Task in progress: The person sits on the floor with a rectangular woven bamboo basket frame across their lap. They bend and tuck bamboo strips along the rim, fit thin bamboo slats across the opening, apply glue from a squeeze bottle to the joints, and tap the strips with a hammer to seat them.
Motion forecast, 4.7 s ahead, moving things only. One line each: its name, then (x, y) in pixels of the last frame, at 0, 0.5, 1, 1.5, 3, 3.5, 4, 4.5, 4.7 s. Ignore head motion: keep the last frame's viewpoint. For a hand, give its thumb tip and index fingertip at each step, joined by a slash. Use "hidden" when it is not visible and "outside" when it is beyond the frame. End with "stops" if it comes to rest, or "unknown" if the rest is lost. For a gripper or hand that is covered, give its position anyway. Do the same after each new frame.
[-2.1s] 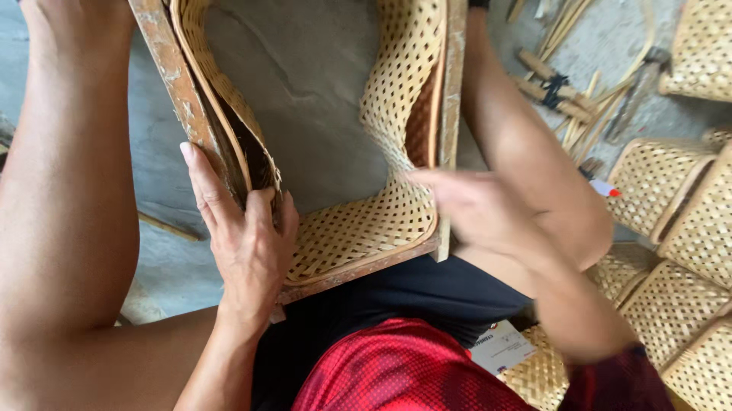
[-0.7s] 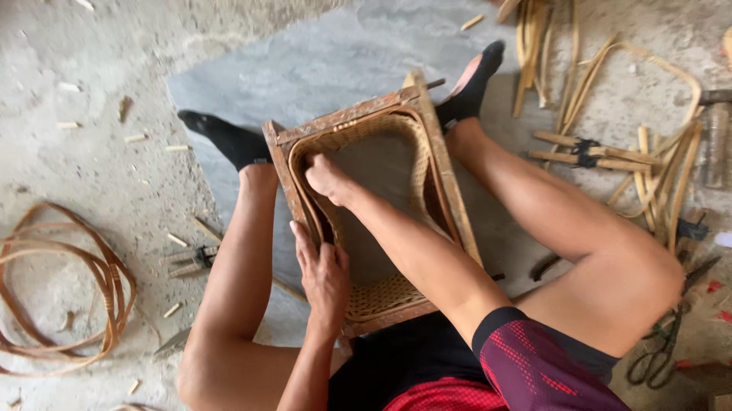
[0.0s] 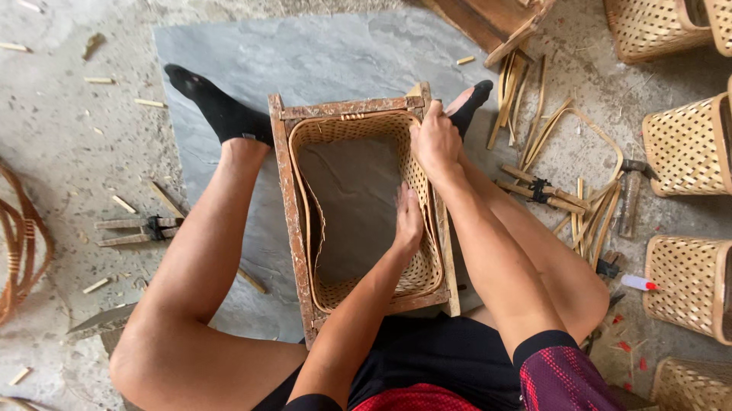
wooden mold frame with woven basket: (360, 211) (357, 203) (356, 205) (357, 210) (343, 211) (355, 217) (341, 208) (354, 202) (354, 202)
thin rectangular bamboo hoop: (572, 171) (572, 171) (572, 171) (572, 171) (572, 171) (572, 171) (561, 184) (587, 186) (698, 204)
wooden clamp with black rubber band: (540, 191) (540, 191) (540, 191) (540, 191) (540, 191) (524, 199) (510, 124) stops
left hand: (411, 187)/(402, 178) (386, 223)/(386, 210) (305, 240)/(302, 242) (307, 244)/(263, 219) (407, 196)/(410, 197) (370, 220)/(367, 205) (323, 219)/(321, 202) (301, 212)/(299, 197) (337, 205)/(337, 191)
right hand: (410, 122)/(432, 108) (415, 184)/(408, 170) (300, 299)/(296, 295) (290, 219)/(281, 214) (407, 204)/(429, 180) (513, 205)/(523, 186) (489, 194)/(492, 193) (510, 191)/(523, 184) (636, 223)/(632, 218)

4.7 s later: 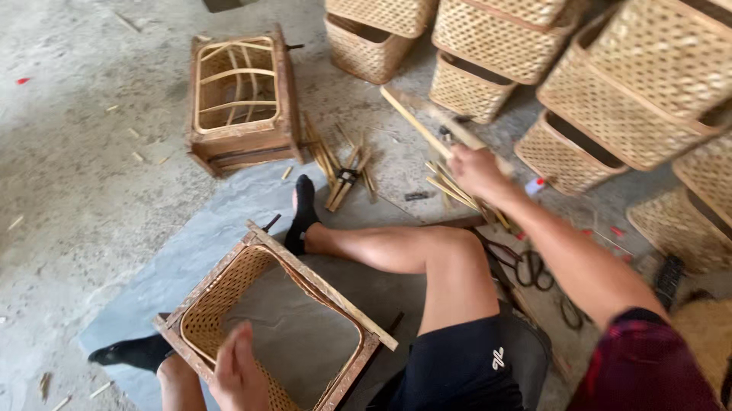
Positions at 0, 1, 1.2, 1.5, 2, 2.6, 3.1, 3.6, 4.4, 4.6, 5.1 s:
wooden mold frame with woven basket: (280, 325) (280, 325) (280, 325) (280, 325) (280, 325) (280, 325) (280, 325) (280, 325) (281, 319) (257, 321) (281, 338)
thin rectangular bamboo hoop: (440, 131) (227, 315) (229, 302) (267, 312) (270, 315) (279, 311) (288, 322) (291, 325) (292, 320) (273, 322) (292, 342)
left hand: (240, 335)/(238, 325) (200, 369)/(181, 355) (226, 324)/(215, 324) (252, 333)/(252, 336) (265, 339)/(263, 342) (232, 292)/(216, 277) (245, 284)/(232, 281) (250, 290)/(244, 290) (342, 303)/(331, 280) (312, 303)/(304, 277) (280, 381)/(260, 374)
right hand: (446, 164)/(445, 162) (289, 266)/(292, 261) (275, 272)/(281, 269) (294, 282)/(290, 266) (289, 276)/(294, 261) (293, 269)/(296, 265) (297, 276)/(301, 261) (302, 288)/(303, 287) (305, 261)/(296, 235) (306, 268)/(291, 241) (260, 383)/(257, 372)

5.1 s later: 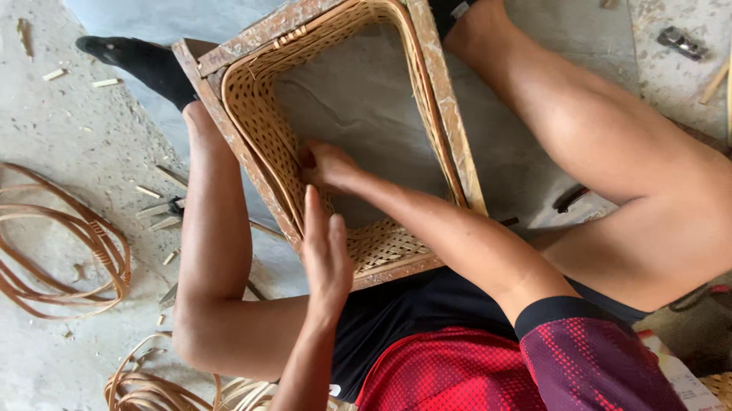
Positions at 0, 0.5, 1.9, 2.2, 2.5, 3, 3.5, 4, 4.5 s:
wooden mold frame with woven basket: (343, 143) (346, 144) (336, 145) (324, 144) (289, 154) (372, 150) (362, 159) (364, 167) (344, 141)
thin rectangular bamboo hoop: (349, 143) (353, 142) (369, 127) (382, 120) (364, 129) (343, 146) (343, 146) (343, 146) (347, 135)
left hand: (335, 216)/(311, 188) (339, 202)/(324, 173) (292, 206)/(260, 179) (290, 207)/(259, 183) (289, 209)/(262, 178) (407, 287)/(410, 254) (412, 293)/(412, 253) (400, 291)/(403, 258) (298, 201)/(242, 177)
right hand: (300, 172)/(298, 155) (349, 189)/(355, 192) (327, 176)/(301, 160) (460, 153)/(455, 132) (455, 184)/(433, 165) (522, 225)/(550, 184) (478, 297)/(451, 224) (481, 269)/(466, 235) (313, 201)/(310, 167)

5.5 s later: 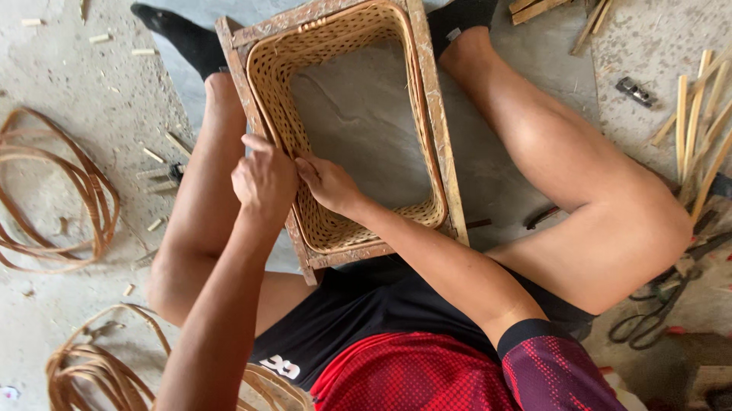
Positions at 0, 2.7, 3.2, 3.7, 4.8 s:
wooden mold frame with woven basket: (343, 126) (346, 79) (353, 85) (359, 90) (349, 146)
left hand: (275, 153)/(247, 148) (288, 80)/(227, 59) (280, 342)/(271, 351) (244, 397)/(239, 389) (375, 189)/(374, 164)
right hand: (295, 160)/(295, 150) (424, 37)/outside unknown

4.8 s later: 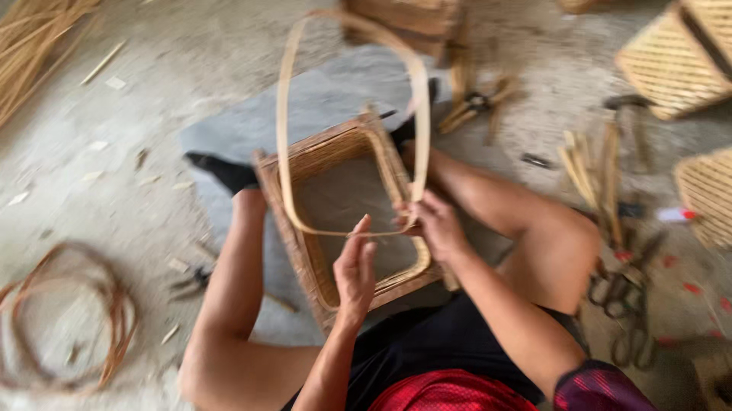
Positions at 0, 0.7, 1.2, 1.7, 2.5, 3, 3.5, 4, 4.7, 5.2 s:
pale bamboo rim hoop: (355, 126) (333, 203) (344, 214) (336, 206) (345, 213) (337, 199) (333, 198) (313, 220) (333, 203) (342, 202)
wooden clamp with black rubber band: (475, 105) (483, 105) (488, 115) (496, 159) (426, 291) (404, 321) (401, 333) stops
left hand: (371, 244)/(368, 227) (354, 302)/(360, 283) (365, 319)/(369, 291) (373, 304)/(379, 282) (385, 295)/(385, 292) (387, 298)/(383, 296) (427, 279)/(430, 266) (429, 302)/(441, 285) (285, 197)/(279, 184) (302, 192)/(296, 193)
right hand: (414, 205)/(407, 194) (485, 103)/(487, 106) (491, 81)/(513, 83) (528, 162)/(534, 102) (438, 322)/(430, 275) (396, 354)/(382, 314) (396, 164)/(397, 142) (370, 180)/(369, 167) (390, 176)/(384, 150) (389, 178)/(389, 148)

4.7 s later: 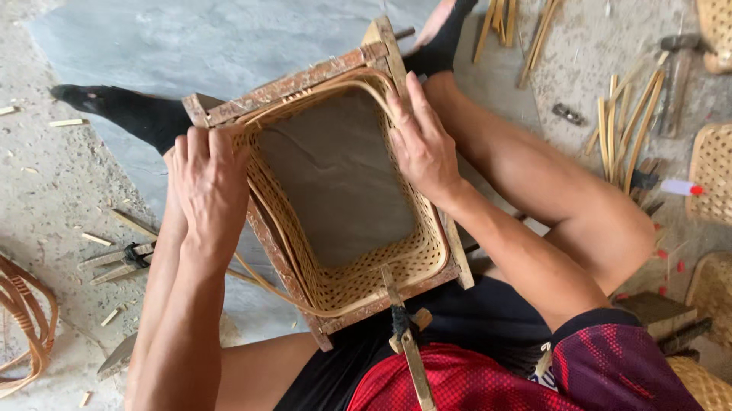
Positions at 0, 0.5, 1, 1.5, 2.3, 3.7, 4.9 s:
wooden mold frame with woven basket: (332, 188) (338, 187) (338, 183) (337, 180) (330, 169) (336, 180) (336, 180)
pale bamboo rim hoop: (326, 194) (335, 196) (340, 197) (337, 197) (335, 192) (343, 190) (362, 177)
left hand: (241, 152)/(230, 133) (265, 143)/(256, 146) (273, 156)/(268, 157) (272, 162)/(269, 163) (245, 172)/(227, 137) (313, 206)/(309, 225) (329, 186)/(325, 206)
right hand: (394, 130)/(391, 92) (394, 134)/(403, 94) (376, 103)/(384, 63) (378, 104)/(371, 83) (279, 133)/(285, 132) (287, 124)/(293, 121) (357, 289)/(360, 298)

